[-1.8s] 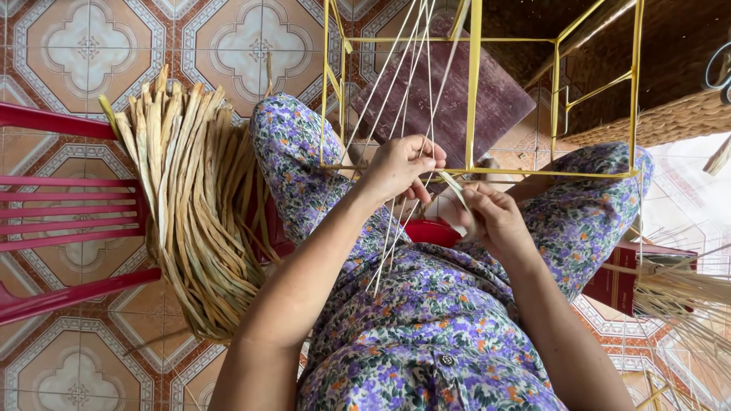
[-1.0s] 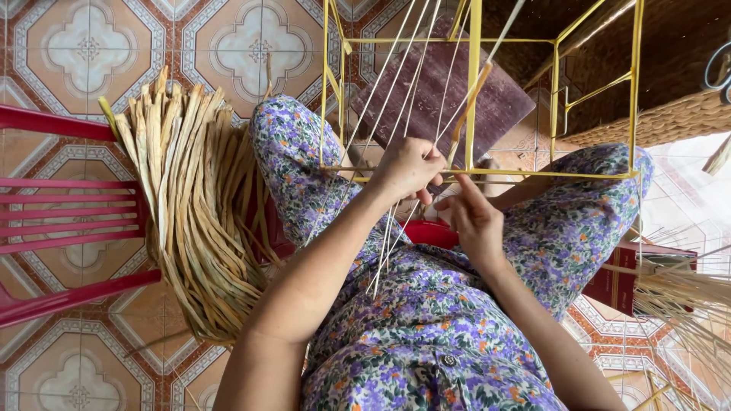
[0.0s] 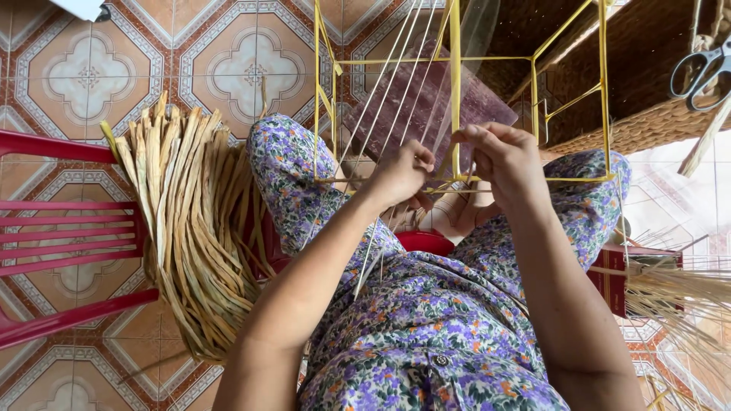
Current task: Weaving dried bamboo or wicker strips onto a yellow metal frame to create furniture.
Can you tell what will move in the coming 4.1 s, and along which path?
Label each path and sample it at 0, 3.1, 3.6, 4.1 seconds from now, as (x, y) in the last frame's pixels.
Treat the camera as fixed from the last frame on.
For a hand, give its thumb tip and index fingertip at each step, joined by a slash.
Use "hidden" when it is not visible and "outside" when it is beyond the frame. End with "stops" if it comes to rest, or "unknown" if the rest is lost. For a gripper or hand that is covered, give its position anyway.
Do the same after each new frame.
flat dried weaving strip: (447, 154) (451, 124) stops
thin pale bamboo rod: hidden hidden (561, 99) (602, 83)
left hand: (417, 176)/(426, 154) (483, 188)/(468, 102) outside (398, 118)/(400, 99)

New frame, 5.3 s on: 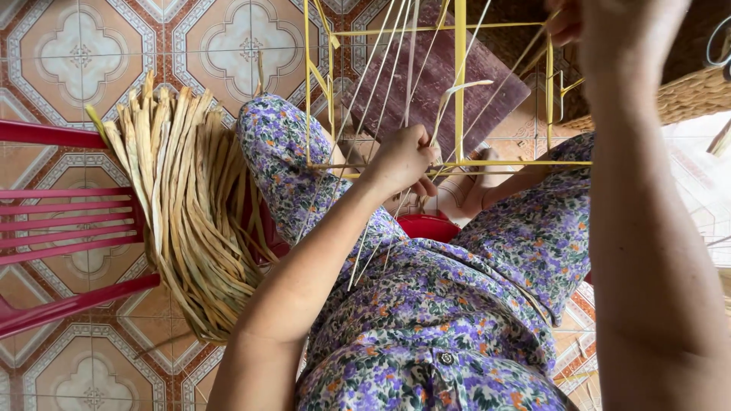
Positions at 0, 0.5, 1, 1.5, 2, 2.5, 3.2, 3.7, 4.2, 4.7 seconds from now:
flat dried weaving strip: (449, 94) (441, 91) (438, 101) (449, 107) (459, 110) (458, 186) (457, 170) (456, 153) (457, 191) (494, 194)
thin pale bamboo rod: (500, 89) (456, 101) (445, 143) (445, 140) (446, 136) (442, 130) (454, 139) (456, 129) (442, 133) (454, 138)
left hand: (437, 148)/(430, 155) (436, 148)/(433, 151) (437, 147)/(433, 149) (435, 146)/(427, 138) (438, 149)/(435, 153) (442, 152)/(439, 159) (450, 164)/(443, 164) (443, 159)/(439, 170) (446, 157)/(443, 152) (453, 160)/(449, 140)
right hand: outside (455, 169)/(455, 179) (436, 237)/(434, 255) (445, 202)/(449, 173) (424, 181)/(432, 147) (474, 186)/(466, 191) (479, 157)/(462, 157) (454, 185)/(450, 180) (476, 192)/(469, 196) (503, 186)/(484, 189)

